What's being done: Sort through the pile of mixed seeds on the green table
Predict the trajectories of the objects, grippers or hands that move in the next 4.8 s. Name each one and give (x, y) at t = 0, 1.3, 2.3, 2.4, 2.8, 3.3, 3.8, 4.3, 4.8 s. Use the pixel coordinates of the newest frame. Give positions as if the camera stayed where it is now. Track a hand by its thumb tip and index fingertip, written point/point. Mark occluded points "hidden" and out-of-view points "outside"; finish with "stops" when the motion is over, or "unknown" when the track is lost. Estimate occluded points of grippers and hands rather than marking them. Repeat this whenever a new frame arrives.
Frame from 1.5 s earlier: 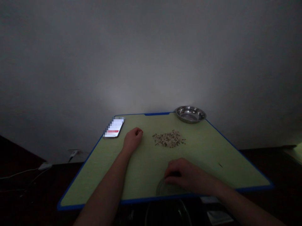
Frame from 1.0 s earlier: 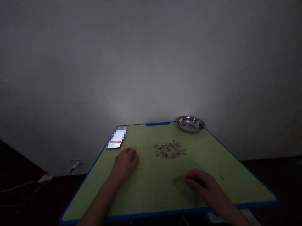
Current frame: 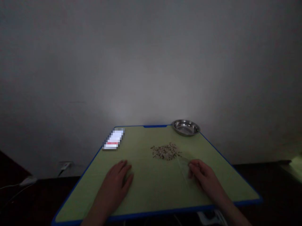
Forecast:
clear plastic protractor: (186, 169) (188, 169) (174, 160) (173, 161) (161, 169) (165, 194) (167, 198) (154, 179) (150, 189)
right hand: (190, 163)/(189, 166) (186, 162)/(183, 163) (171, 154)/(170, 155) (170, 156)/(169, 157) (159, 163)/(158, 163) (162, 187)/(160, 187) (163, 191)/(161, 193) (154, 175)/(153, 175) (147, 184)/(145, 185)

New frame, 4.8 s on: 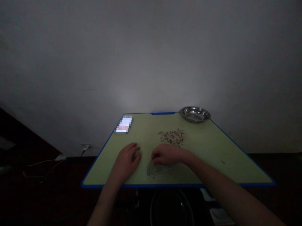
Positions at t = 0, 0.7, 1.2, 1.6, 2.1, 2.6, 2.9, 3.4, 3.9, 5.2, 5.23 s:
clear plastic protractor: (158, 167) (168, 177) (195, 137) (191, 135) (178, 136) (184, 139) (173, 148) (176, 127) (176, 124) (155, 128) (155, 128)
pile of mixed seeds: (172, 137) (172, 137) (172, 137) (172, 137) (170, 137) (170, 137) (169, 136) (169, 138) (169, 138) (166, 138) (166, 138)
left hand: (140, 154)/(140, 149) (140, 154)/(140, 149) (142, 151)/(141, 144) (147, 135)/(145, 130) (147, 135)/(145, 130) (147, 135)/(146, 130) (147, 135)/(146, 130) (147, 135)/(146, 131) (146, 136)/(145, 131) (142, 135)/(143, 132) (142, 135)/(143, 131)
right hand: (154, 163)/(153, 164) (163, 172)/(162, 173) (196, 133)/(195, 136) (191, 131)/(190, 132) (177, 130)/(176, 131) (182, 134)/(182, 136) (172, 144)/(171, 145) (177, 123)/(175, 124) (177, 118)/(175, 117) (155, 123)/(153, 122) (154, 123)/(152, 122)

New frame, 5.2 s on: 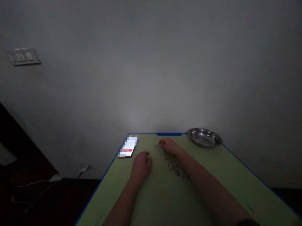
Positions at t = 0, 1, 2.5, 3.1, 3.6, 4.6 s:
clear plastic protractor: (162, 151) (155, 159) (185, 163) (182, 155) (186, 170) (213, 179)
pile of mixed seeds: (176, 165) (175, 166) (177, 163) (178, 161) (180, 169) (183, 171)
left hand: (148, 159)/(149, 154) (140, 150)/(141, 149) (143, 149)/(145, 151) (144, 149)/(145, 153) stops
right hand: (162, 145)/(159, 143) (154, 155)/(150, 154) (185, 158)/(183, 159) (180, 148)/(179, 149) (187, 163)/(184, 164) (209, 174)/(206, 176)

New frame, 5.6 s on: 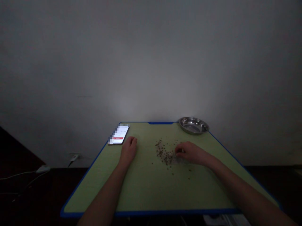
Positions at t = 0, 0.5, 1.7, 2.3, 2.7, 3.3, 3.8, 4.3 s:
clear plastic protractor: (180, 159) (181, 160) (166, 150) (157, 154) (165, 145) (204, 161) (199, 172) (191, 170)
pile of mixed seeds: (168, 154) (168, 155) (167, 150) (168, 151) (171, 149) (173, 150) stops
right hand: (178, 155)/(176, 156) (179, 155)/(177, 157) (165, 146)/(164, 146) (156, 149)/(156, 149) (164, 140)/(164, 141) (200, 153)/(201, 156) (196, 164)/(196, 167) (189, 163)/(189, 166)

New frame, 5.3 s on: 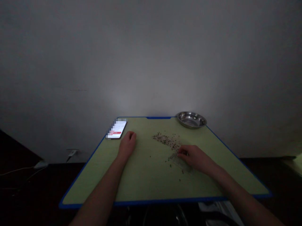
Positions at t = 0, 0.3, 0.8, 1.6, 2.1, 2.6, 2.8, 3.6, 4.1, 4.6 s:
clear plastic protractor: (181, 161) (180, 160) (177, 156) (177, 158) (177, 159) (174, 158) (174, 155) (168, 149) (179, 149) (171, 144)
right hand: (179, 154)/(179, 157) (178, 153)/(178, 155) (174, 151)/(174, 152) (174, 153)/(174, 154) (174, 155)/(173, 156) (172, 152)/(171, 153) (171, 150)/(171, 151) (166, 144)/(166, 145) (175, 145)/(175, 145) (167, 140)/(168, 140)

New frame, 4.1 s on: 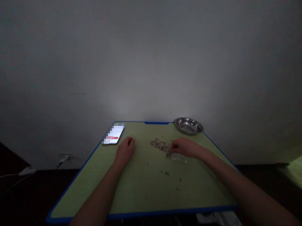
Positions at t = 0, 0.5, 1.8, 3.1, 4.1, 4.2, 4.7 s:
clear plastic protractor: (178, 156) (170, 151) (168, 170) (184, 168) (169, 198) stops
right hand: (173, 151)/(174, 152) (165, 147)/(167, 146) (162, 167)/(161, 165) (179, 161)/(181, 163) (164, 192)/(165, 190) (164, 194)/(164, 192) (163, 195)/(163, 194)

